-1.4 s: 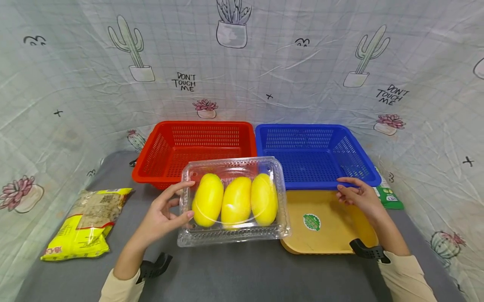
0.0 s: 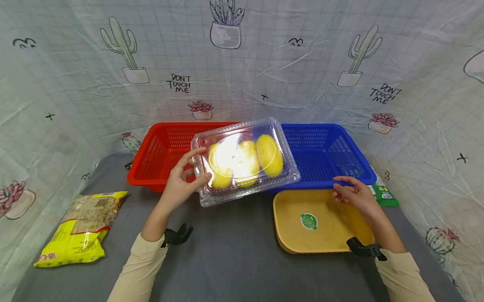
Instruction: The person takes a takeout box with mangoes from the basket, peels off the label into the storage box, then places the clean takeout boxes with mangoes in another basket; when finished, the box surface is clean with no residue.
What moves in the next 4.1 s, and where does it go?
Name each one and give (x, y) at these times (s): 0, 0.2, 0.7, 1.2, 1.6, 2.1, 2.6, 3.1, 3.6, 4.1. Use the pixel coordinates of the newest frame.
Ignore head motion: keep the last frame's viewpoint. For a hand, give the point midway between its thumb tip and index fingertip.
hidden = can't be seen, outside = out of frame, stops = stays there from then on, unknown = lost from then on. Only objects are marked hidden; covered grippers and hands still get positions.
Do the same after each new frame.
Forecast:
clear plastic takeout box with three yellow mangoes: (245, 162) (250, 157) (262, 152) (274, 149) (282, 146) (293, 145) (300, 148) (302, 151) (307, 153) (308, 156)
left hand: (206, 163) (210, 160) (223, 152) (237, 147) (249, 143) (262, 140) (272, 142) (281, 145) (289, 147) (292, 149)

